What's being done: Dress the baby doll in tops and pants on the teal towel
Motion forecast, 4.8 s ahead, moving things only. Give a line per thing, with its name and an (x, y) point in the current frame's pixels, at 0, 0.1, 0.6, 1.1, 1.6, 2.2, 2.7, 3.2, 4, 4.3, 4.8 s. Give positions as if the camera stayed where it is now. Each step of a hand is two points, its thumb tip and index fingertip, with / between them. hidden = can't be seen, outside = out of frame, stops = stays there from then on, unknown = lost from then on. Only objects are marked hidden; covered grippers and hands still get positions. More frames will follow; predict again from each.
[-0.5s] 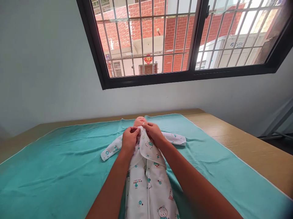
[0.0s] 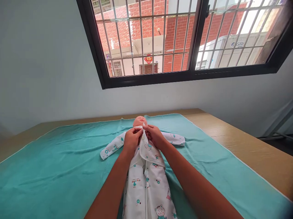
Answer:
left hand: (144, 130)/(143, 130) (143, 129)/(142, 129) (142, 130)/(141, 129) (142, 130)/(141, 130) (141, 131)/(142, 131) (139, 131)/(141, 129) (140, 131)/(140, 131) (137, 130)/(138, 129) (141, 131)/(140, 134) stops
right hand: (143, 127)/(146, 131) (142, 127)/(145, 131) (141, 128)/(143, 132) (141, 131)/(143, 132) (140, 134)/(141, 133) (142, 132)/(143, 132) (142, 133)/(143, 132) (141, 133)/(142, 133) (140, 131)/(143, 135) (143, 133)/(143, 134) (143, 132)/(143, 133)

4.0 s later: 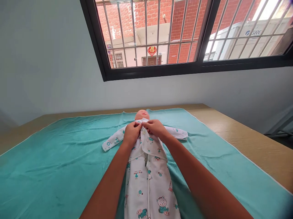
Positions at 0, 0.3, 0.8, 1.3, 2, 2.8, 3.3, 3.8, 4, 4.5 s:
left hand: (143, 125)/(142, 127) (143, 125)/(143, 127) (143, 125)/(143, 127) (142, 126)/(141, 128) (143, 123)/(142, 126) (141, 126)/(139, 121) (138, 128)/(143, 123) (140, 120)/(142, 121) (142, 119)/(144, 121) (142, 118)/(142, 121)
right hand: (143, 125)/(145, 129) (145, 127)/(146, 127) (146, 125)/(146, 126) (144, 128)/(143, 127) (143, 127)/(141, 126) (143, 124)/(142, 125) (146, 122)/(146, 123) (141, 119)/(143, 123) (143, 119)/(146, 124) (144, 117)/(146, 121)

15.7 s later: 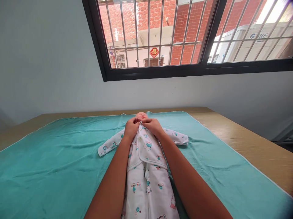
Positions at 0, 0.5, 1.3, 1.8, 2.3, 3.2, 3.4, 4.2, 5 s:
left hand: (141, 122)/(142, 121) (142, 121)/(137, 121) (143, 123)/(139, 123) (142, 124)/(139, 123) (138, 124)/(140, 125) (133, 123)/(134, 124) (133, 123)/(138, 121) stops
right hand: (142, 124)/(140, 123) (141, 123)/(140, 123) (142, 122)/(142, 123) (141, 123)/(143, 123) (150, 122)/(148, 120) (151, 123)/(152, 126) (152, 123)/(152, 126) (144, 125)/(142, 125) (147, 124)/(145, 123)

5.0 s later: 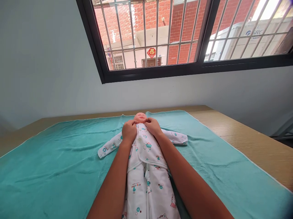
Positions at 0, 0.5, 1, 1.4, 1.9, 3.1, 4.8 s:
left hand: (134, 124)/(138, 123) (116, 143)/(114, 142) (98, 145)/(100, 141) (134, 175)/(136, 168) (137, 166)/(138, 160) (131, 168)/(130, 175) unknown
right hand: (146, 124)/(144, 123) (159, 131)/(161, 133) (181, 133)/(182, 134) (185, 132)/(185, 132) (147, 169)/(151, 165) (153, 172)/(152, 174) unknown

